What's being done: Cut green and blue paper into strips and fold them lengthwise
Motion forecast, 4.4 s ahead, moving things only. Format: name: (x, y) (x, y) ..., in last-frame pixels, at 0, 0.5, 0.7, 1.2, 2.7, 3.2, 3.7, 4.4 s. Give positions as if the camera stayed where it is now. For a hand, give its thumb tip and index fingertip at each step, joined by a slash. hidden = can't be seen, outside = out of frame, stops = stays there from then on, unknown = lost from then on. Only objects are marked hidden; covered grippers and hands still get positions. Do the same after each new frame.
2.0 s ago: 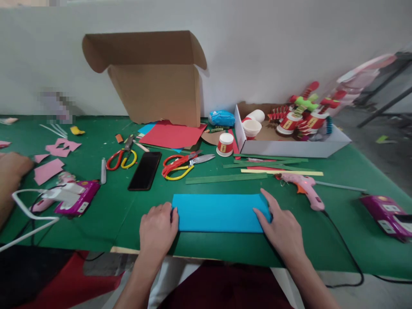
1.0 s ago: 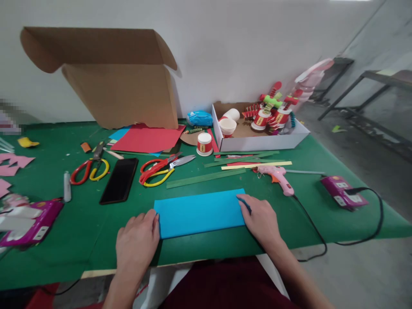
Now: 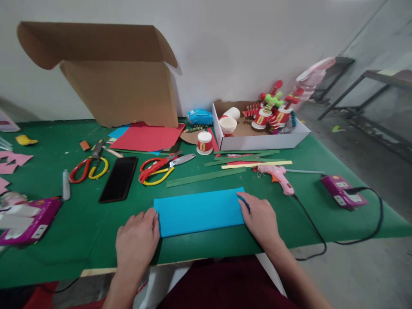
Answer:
left hand: (154, 215)/(152, 221) (155, 215)/(151, 221) (155, 214)/(159, 200) (171, 220)/(197, 217) (224, 254)/(207, 214) (223, 249)/(205, 213) (223, 247)/(206, 212) (207, 252)/(191, 219)
right hand: (241, 199)/(236, 194) (242, 199)/(239, 194) (243, 199)/(237, 188) (229, 218)/(207, 226) (203, 211)/(195, 193) (204, 208)/(199, 189) (203, 207)/(199, 190) (220, 203)/(217, 186)

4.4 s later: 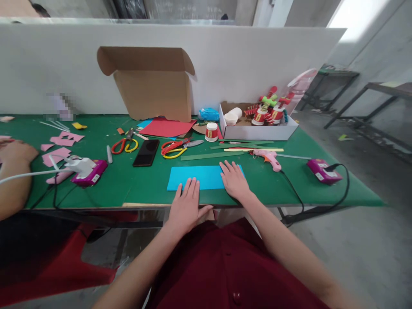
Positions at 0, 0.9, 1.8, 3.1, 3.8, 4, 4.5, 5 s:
folded blue paper sheet: (206, 178) (207, 178) (207, 178) (208, 177) (222, 162) stops
left hand: (210, 204)/(199, 182) (182, 207)/(171, 188) (181, 207)/(171, 188) (200, 206)/(201, 189) (185, 152)/(188, 153) (177, 142)/(178, 141) (168, 146)/(173, 139) (166, 151)/(172, 145)
right hand: (222, 173)/(220, 163) (209, 187)/(210, 168) (235, 204)/(232, 185) (214, 181)/(213, 175) (196, 165)/(193, 160) (193, 172)/(192, 160) (196, 158)/(193, 153) (192, 161)/(194, 153)

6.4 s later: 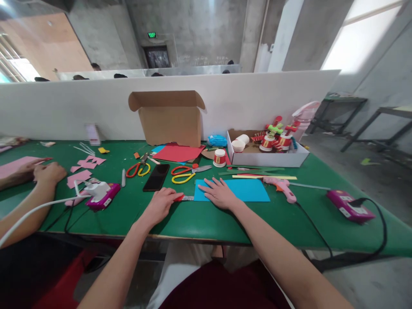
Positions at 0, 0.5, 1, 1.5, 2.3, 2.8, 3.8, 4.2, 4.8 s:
folded blue paper sheet: (230, 190) (230, 190) (231, 190) (231, 190) (230, 190) (230, 190) (231, 190) (225, 195) (225, 196)
red utility knife: (179, 197) (182, 198) (181, 199) (182, 199) (181, 202) (183, 202) (186, 202) (174, 205) (177, 208)
left hand: (171, 198)/(183, 195) (172, 200)/(186, 196) (171, 202)/(186, 197) (171, 203)/(187, 197) (169, 207)/(185, 199) (173, 207)/(187, 200) (174, 207)/(189, 200) (161, 210)/(178, 202) (164, 213)/(179, 207)

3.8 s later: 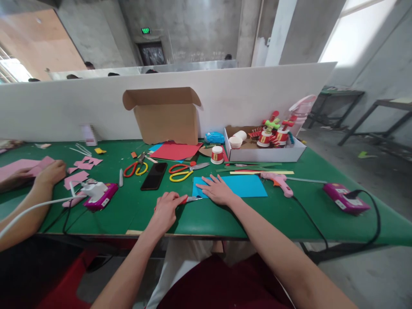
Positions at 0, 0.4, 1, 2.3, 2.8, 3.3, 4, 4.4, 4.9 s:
folded blue paper sheet: (229, 186) (223, 192) stops
red utility knife: (184, 200) (173, 203) (175, 206) (179, 206) (182, 207) (185, 206) (189, 206) stops
left hand: (172, 206)/(187, 198) (159, 209)/(176, 200) (162, 211)/(177, 205) (168, 212)/(181, 204) (170, 212)/(185, 205) (175, 212)/(189, 205) (177, 211)/(192, 205) stops

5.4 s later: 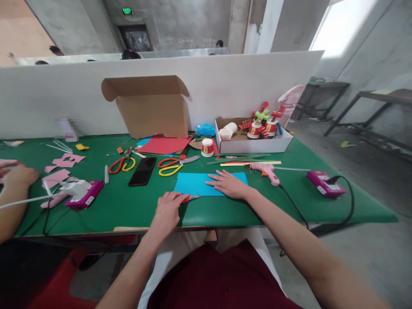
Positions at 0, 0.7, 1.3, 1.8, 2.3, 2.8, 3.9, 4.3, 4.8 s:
folded blue paper sheet: (211, 184) (211, 185) (211, 184) (206, 185) (204, 185) hidden (203, 184) stops
red utility knife: (186, 199) (188, 200) (193, 199) (185, 198) (185, 199) (191, 198) (197, 199) (199, 199) (202, 199)
left hand: (175, 203)/(188, 196) (177, 204)/(191, 197) (181, 203)/(195, 196) (174, 204)/(187, 196) (173, 203)/(187, 197) (181, 201)/(194, 195) (186, 203)/(199, 196) (188, 202)/(202, 196) (191, 203)/(204, 198)
right hand: (214, 187)/(205, 183) (214, 187)/(205, 183) (214, 188)/(205, 183) (206, 189)/(198, 182) (219, 186)/(211, 182) unknown

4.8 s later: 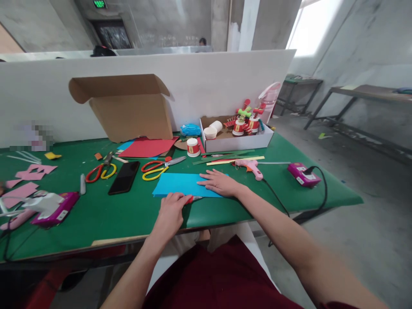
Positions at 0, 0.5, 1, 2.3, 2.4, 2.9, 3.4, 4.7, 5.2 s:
red utility knife: (189, 200) (192, 200) (193, 200) (200, 201) (200, 200) (205, 199) (208, 199) (173, 159) (171, 156)
left hand: (177, 205)/(191, 198) (180, 205)/(194, 198) (181, 205)/(194, 197) (188, 206)/(202, 197) (189, 206)/(202, 198) (194, 205)/(207, 197) (198, 205)/(210, 197) (165, 163)/(174, 156) (167, 161)/(171, 155)
right hand: (205, 187)/(196, 183) (204, 187)/(196, 184) (213, 184)/(205, 179) unknown

